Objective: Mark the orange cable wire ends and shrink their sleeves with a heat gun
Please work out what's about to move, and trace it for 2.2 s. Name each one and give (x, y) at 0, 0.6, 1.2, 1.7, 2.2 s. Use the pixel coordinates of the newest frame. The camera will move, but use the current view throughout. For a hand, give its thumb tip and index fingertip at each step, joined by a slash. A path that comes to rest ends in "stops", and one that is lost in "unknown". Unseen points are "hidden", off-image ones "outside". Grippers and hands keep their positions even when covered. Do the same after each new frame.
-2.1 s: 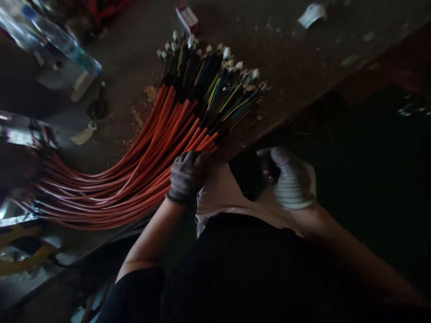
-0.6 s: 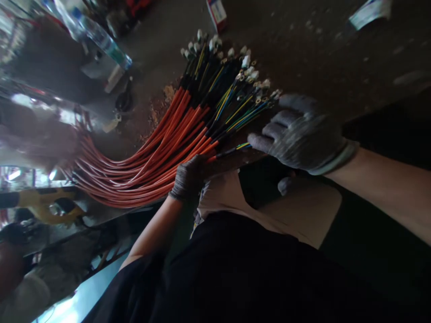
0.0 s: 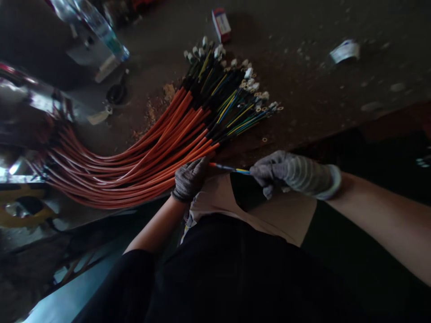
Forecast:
bundle of orange cables: (152, 163) (152, 163) (148, 159) (147, 156) (146, 160)
left hand: (205, 167)/(208, 157) (201, 164)/(203, 161) (206, 156)/(202, 153) (201, 151)/(194, 144) (199, 150)/(196, 139)
right hand: (247, 156)/(260, 172) (251, 147)/(245, 152) (248, 128)/(245, 124) (244, 104)/(241, 106) (269, 109)/(264, 104)

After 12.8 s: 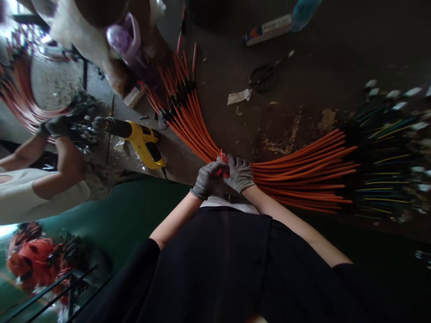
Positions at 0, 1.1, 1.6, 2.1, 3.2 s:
red tie string: (222, 160) (210, 170) (216, 162) (209, 162) (220, 158)
left hand: (227, 171)/(229, 171) (219, 158)/(218, 158) (216, 158)/(217, 170) unknown
right hand: (223, 176)/(228, 157) (227, 154)/(223, 155) (231, 136)/(232, 143) (217, 162)/(220, 161) (225, 160)/(222, 158)

